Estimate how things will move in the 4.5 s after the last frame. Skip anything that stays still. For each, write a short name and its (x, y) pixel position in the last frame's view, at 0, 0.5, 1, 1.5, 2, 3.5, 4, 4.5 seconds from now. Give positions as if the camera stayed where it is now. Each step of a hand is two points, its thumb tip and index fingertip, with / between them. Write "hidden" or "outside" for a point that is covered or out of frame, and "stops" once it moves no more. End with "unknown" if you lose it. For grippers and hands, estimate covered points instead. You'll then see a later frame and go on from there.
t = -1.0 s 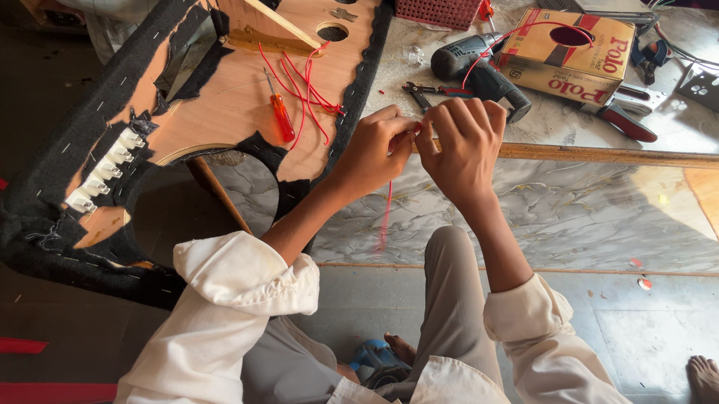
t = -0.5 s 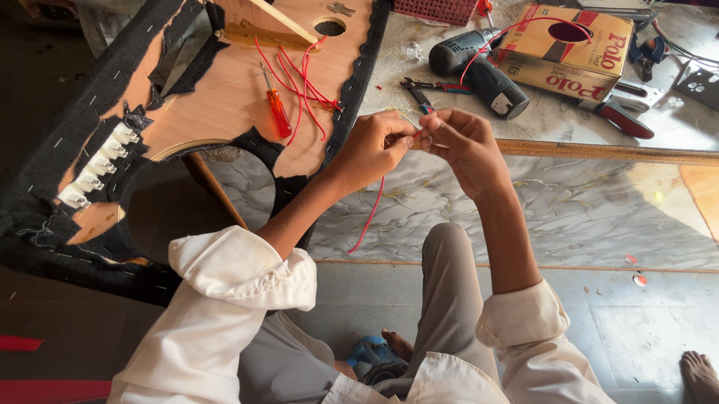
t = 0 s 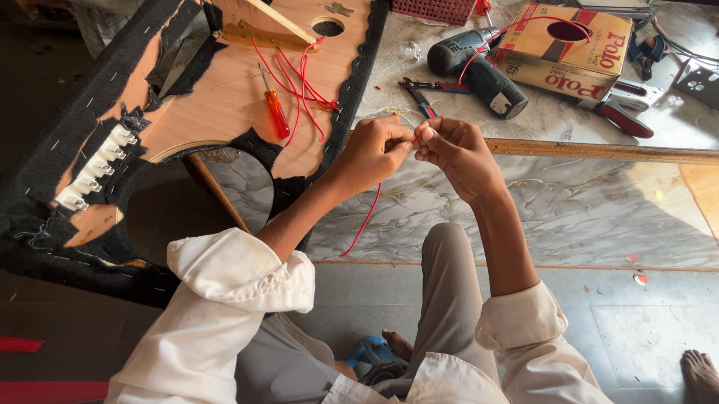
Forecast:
short red wire: (376, 198) (373, 201) (369, 200) (371, 204) (368, 200) outside (18, 312) (141, 308)
wooden speaker panel with black fabric trim: (202, 114) (202, 114) (202, 114) (202, 114) (202, 114) (154, 114) (148, 100) (146, 93)
orange-handled screwdriver: (274, 108) (274, 108) (274, 108) (274, 108) (274, 108) (244, 106) (235, 104) (231, 104)
left hand: (409, 143)/(408, 147) (406, 144)/(412, 143) (400, 143)/(407, 140) (402, 144)/(410, 142) (405, 141)/(410, 145) (20, 221)/(16, 221) (50, 210)/(52, 215) (44, 209)/(30, 208)
right hand: (427, 127)/(418, 132) (416, 130)/(414, 133) (420, 130)/(415, 136) (418, 131)/(416, 138) (483, 86)/(502, 75) (242, 115)/(243, 91) (229, 114)/(232, 90) (223, 117)/(228, 90)

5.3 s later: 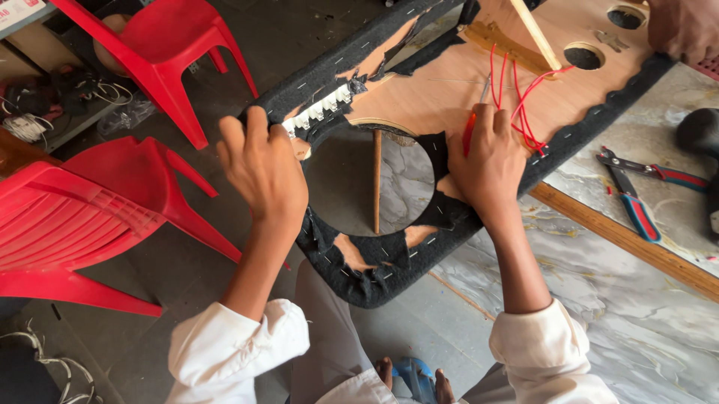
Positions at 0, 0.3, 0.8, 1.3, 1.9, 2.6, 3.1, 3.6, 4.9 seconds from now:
short red wire: (257, 214) (242, 201) (211, 189) (215, 208) (278, 132) (281, 270) (286, 266) (286, 260) (266, 253)
left hand: (297, 139)/(286, 140) (278, 138)/(274, 137) (278, 139)/(275, 140) (280, 147)/(280, 146) (273, 139)/(269, 149) (287, 140)/(274, 148) (285, 138)/(275, 148) (288, 138)/(274, 134) (281, 134)/(266, 129)

